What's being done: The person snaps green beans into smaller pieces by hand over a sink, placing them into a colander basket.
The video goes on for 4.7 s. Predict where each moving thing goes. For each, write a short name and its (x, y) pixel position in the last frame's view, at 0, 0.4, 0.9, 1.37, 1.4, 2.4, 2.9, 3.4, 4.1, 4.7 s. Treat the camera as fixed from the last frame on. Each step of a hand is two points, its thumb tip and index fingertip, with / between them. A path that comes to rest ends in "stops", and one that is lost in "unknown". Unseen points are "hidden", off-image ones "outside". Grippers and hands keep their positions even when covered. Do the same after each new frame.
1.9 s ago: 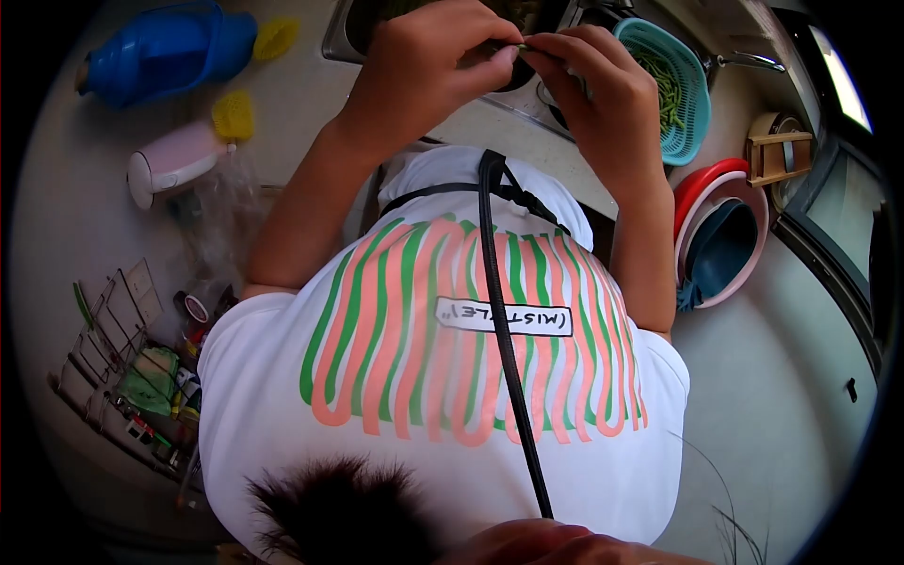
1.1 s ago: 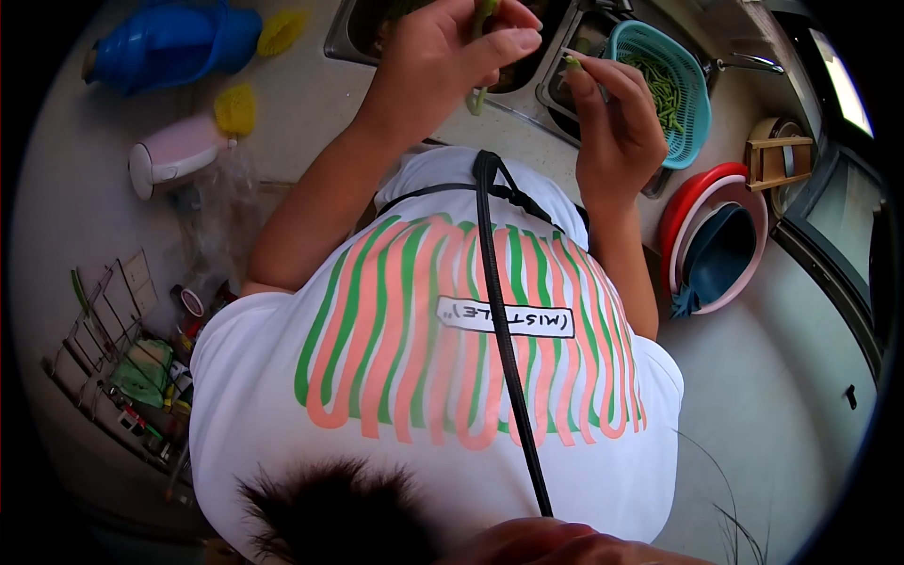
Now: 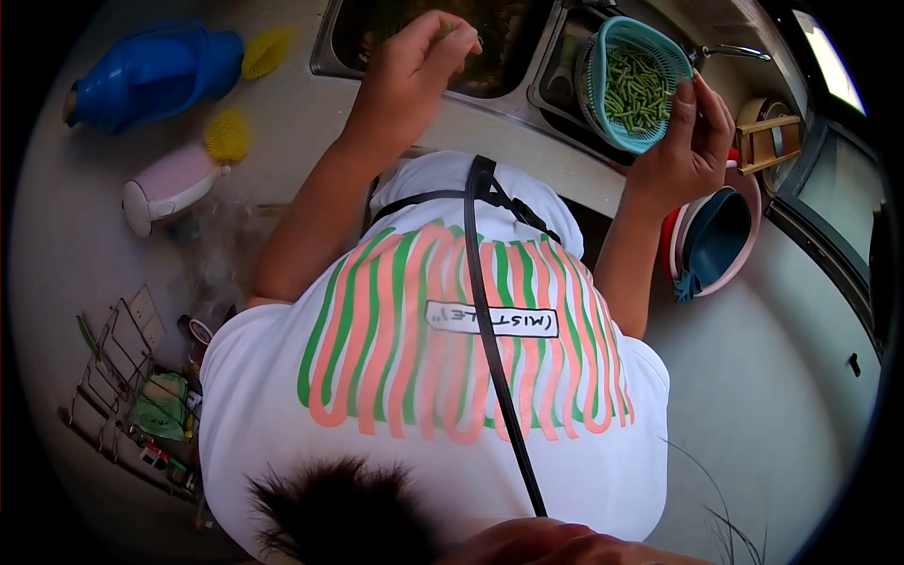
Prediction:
long green bean: (449, 31) (468, 37) (491, 44) (464, 27) (462, 26) (447, 82) (471, 31) (478, 33) (385, 149) (498, 29)
left hand: (469, 42)/(471, 44) (490, 72)/(483, 26) (464, 50)/(463, 38) (447, 50)/(452, 32) (446, 49)/(450, 30) (430, 10)/(439, 5) (469, 41)/(474, 17) (469, 32)/(466, 20) (451, 7)/(468, 2) (491, 31)/(495, 7)
right hand: (678, 91)/(696, 82) (492, 77)/(485, 46) (537, 29)/(530, 13) (496, 33)/(486, 14) (490, 40)/(481, 22) (483, 56)/(481, 41) (661, 63)/(689, 52) (505, 45)/(498, 25) (522, 53)/(505, 33) (609, 61)/(625, 33)

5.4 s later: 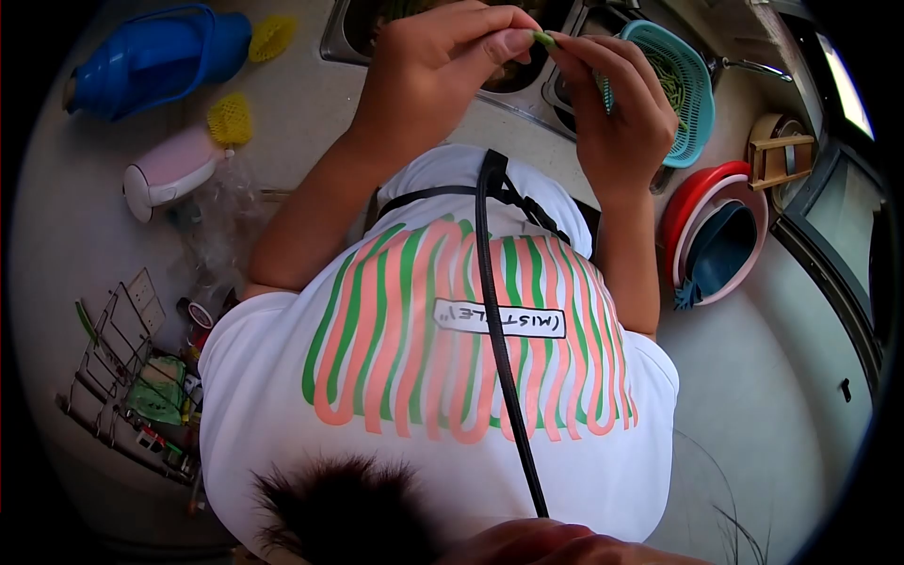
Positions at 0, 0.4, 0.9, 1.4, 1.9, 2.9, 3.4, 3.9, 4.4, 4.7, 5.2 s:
long green bean: (541, 38) (486, 48) (541, 59) (563, 50) (557, 62) (569, 87) (526, 63) (612, 131) (568, 123) (498, 67) (511, 89)
left hand: (519, 37)/(526, 32) (498, 26)/(525, 20) (524, 68)/(523, 46) (532, 40)/(563, 40) (532, 78)/(542, 55) (557, 92)/(551, 76) (518, 35)/(534, 34) (590, 132)/(586, 123) (578, 116)/(559, 114) (523, 100)/(522, 50) (524, 109)/(521, 29)
right hand: (560, 57)/(562, 46) (657, 88)/(682, 80) (564, 81)/(564, 57) (572, 77)/(582, 56) (665, 97)/(684, 77) (572, 106)/(587, 98) (697, 129)/(701, 123) (603, 143)/(622, 128) (593, 139)/(605, 117) (701, 112)/(725, 100) (561, 102)/(561, 87)

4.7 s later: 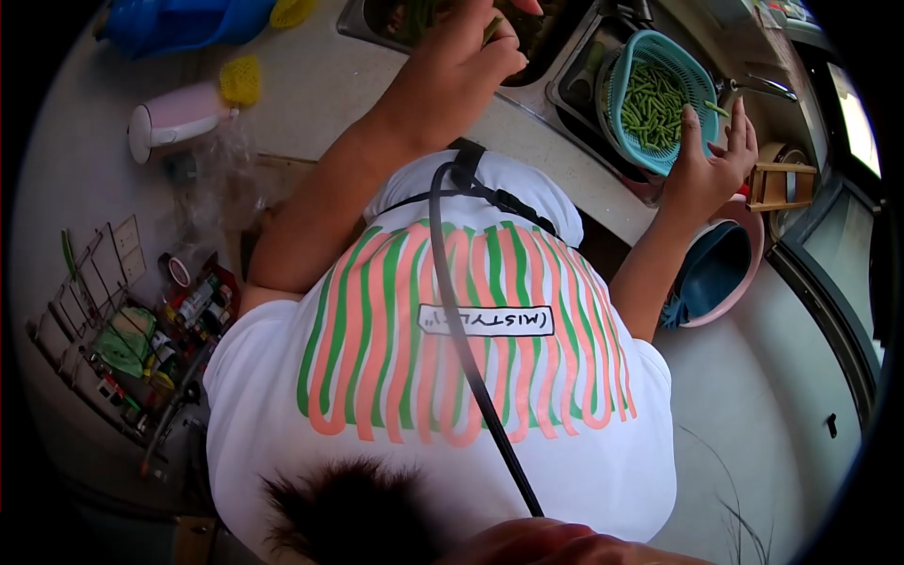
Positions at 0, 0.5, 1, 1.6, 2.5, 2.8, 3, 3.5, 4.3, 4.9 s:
long green bean: (492, 28) (502, 48) (517, 44) (535, 14) (540, 34) (527, 47) (528, 42) hidden hidden hidden
left hand: (513, 60)/(517, 16) (512, 66)/outside (510, 46)/(515, 28) (501, 22)/(518, 8) (513, 38)/(518, 19) (515, 38)/(518, 23) (509, 41)/(507, 29) (471, 5)/outside (507, 64)/(507, 65) (515, 29)/(521, 30)
right hand: (697, 105)/(722, 94) (551, 66)/(550, 48) (540, 60)/(540, 45) (573, 61)/(558, 33) (578, 41)/(556, 25) (549, 65)/(537, 41) (537, 65)/(536, 36) (690, 79)/(685, 62) (584, 99)/(580, 100) (565, 32)/(562, 10)

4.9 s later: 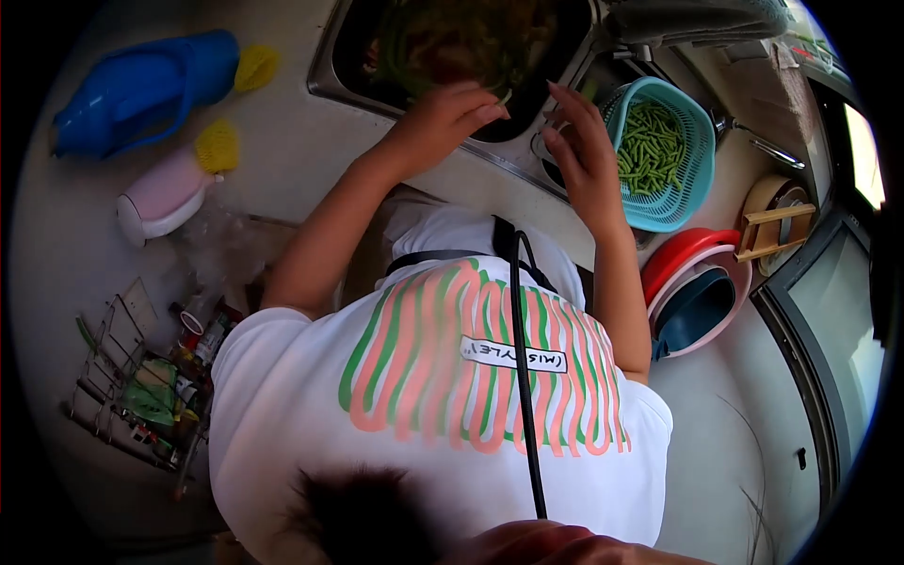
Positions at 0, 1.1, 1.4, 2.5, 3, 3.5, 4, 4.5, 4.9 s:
long green bean: hidden (481, 172) (447, 216) (404, 224) (499, 212) (523, 221) (572, 244) (612, 259) (644, 262)
left hand: (495, 115)/(503, 108) (457, 225)/(450, 203) (434, 218)/(460, 195) (420, 186)/(453, 149) (479, 222)/(484, 202) (506, 195)/(509, 184) (556, 244)/(595, 211) (597, 260)/(611, 249) (637, 260)/(643, 245)
right hand: (551, 122)/(549, 92) (504, 156)/(500, 142) (510, 154)/(502, 100) (663, 202)/(686, 188) (524, 229)/(519, 217) (533, 239)/(533, 248) (608, 260)/(637, 227) (611, 272)/(620, 260) (633, 271)/(650, 274)

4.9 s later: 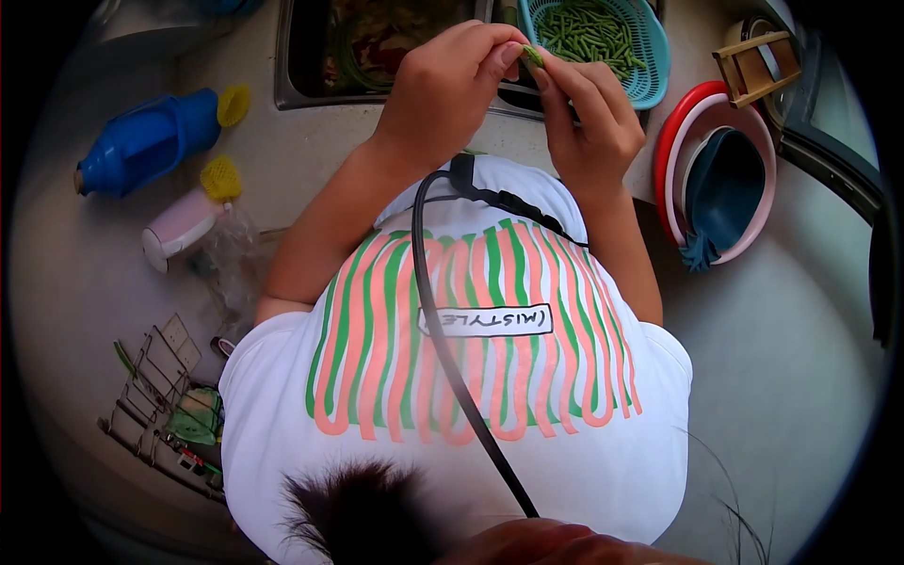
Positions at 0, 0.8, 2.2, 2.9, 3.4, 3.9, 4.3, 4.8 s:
long green bean: (530, 55) (504, 28) (478, 43) (468, 36) (444, 46) (425, 52) (465, 62) (457, 64)
left hand: (513, 52)/(516, 41) (531, 50)/(538, 41) (461, 52)/(463, 30) (454, 41)/(460, 22) (465, 39)/(468, 43) (461, 48)/(456, 48) (480, 67)/(468, 17) (460, 60)/(462, 43)
right hand: (538, 79)/(541, 59) (581, 84)/(581, 58) (508, 51)/(506, 35) (494, 39)/(497, 32) (499, 61)/(499, 41) (524, 52)/(529, 20) (481, 85)/(478, 54) (497, 63)/(486, 41)

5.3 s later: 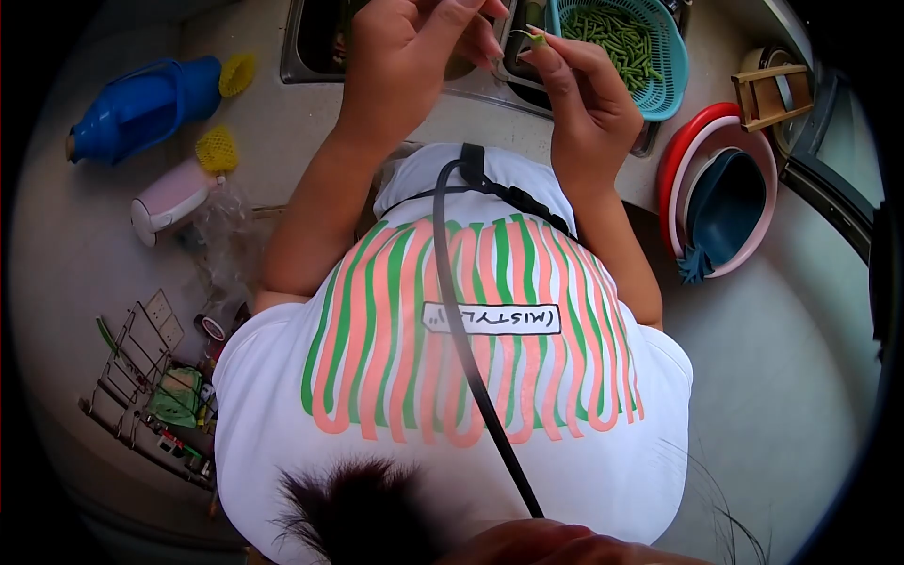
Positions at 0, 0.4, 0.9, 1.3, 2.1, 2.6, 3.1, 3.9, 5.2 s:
long green bean: (459, 42) (450, 41) (428, 32) (341, 89) (481, 35) (467, 26) (452, 18) (355, 60) hidden
left hand: outside (505, 35)/(507, 31) (475, 22)/(472, 30) (495, 46)/outside (472, 37)/(476, 23) outside (480, 29)/(474, 31) (500, 58)/(491, 7) outside
right hand: (535, 62)/(537, 41) (536, 55)/(534, 28) (642, 51)/(662, 35) (482, 62)/(484, 37) (506, 44)/(506, 29) (510, 60)/(513, 40) (524, 45)/(514, 25) (490, 46)/(487, 23) (486, 60)/(491, 40)

